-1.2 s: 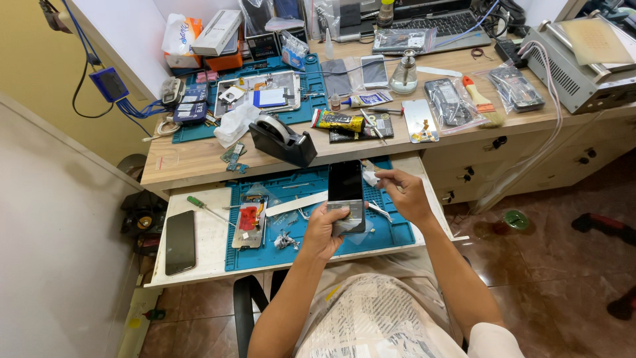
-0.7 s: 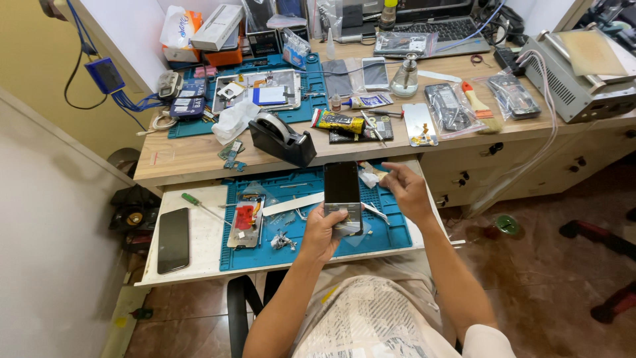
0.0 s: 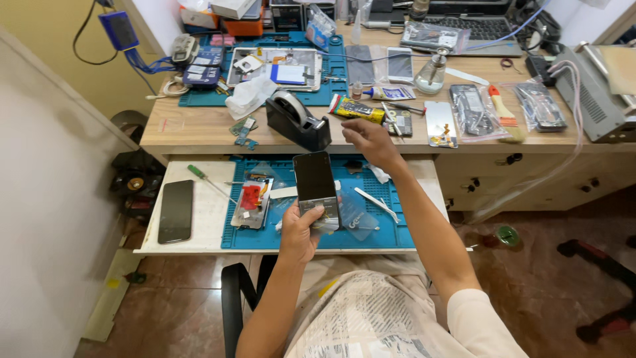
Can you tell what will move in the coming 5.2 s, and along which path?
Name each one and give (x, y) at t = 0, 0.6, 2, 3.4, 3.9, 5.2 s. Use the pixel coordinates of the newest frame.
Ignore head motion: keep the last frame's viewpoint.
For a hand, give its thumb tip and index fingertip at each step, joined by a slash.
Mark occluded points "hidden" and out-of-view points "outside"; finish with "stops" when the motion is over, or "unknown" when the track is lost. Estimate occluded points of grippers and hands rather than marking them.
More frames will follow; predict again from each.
black smartphone with clear plastic film: (316, 190) (289, 196) (302, 197) (307, 200) stops
strip of clear tape: hidden hidden (342, 154) (333, 192) (337, 189) (329, 185)
left hand: (327, 206)/(319, 197) (299, 214)/(290, 200) (307, 217)/(305, 195) (321, 221)/(311, 203) (316, 219)/(310, 202) (321, 224)/(311, 208)
right hand: (345, 129)/(342, 121) (312, 113)/(314, 117) (350, 152)/(347, 150) (343, 203)/(329, 178) (343, 192)/(356, 161) (332, 203)/(330, 162)

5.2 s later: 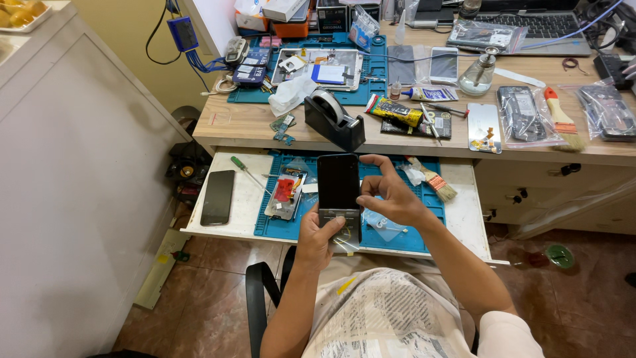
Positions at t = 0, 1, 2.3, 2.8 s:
strip of clear tape: (359, 181) (355, 198) (354, 202) (356, 204)
right hand: (360, 199)/(361, 159) (357, 196)/(348, 195) (352, 204)/(348, 205) (353, 207)/(352, 207)

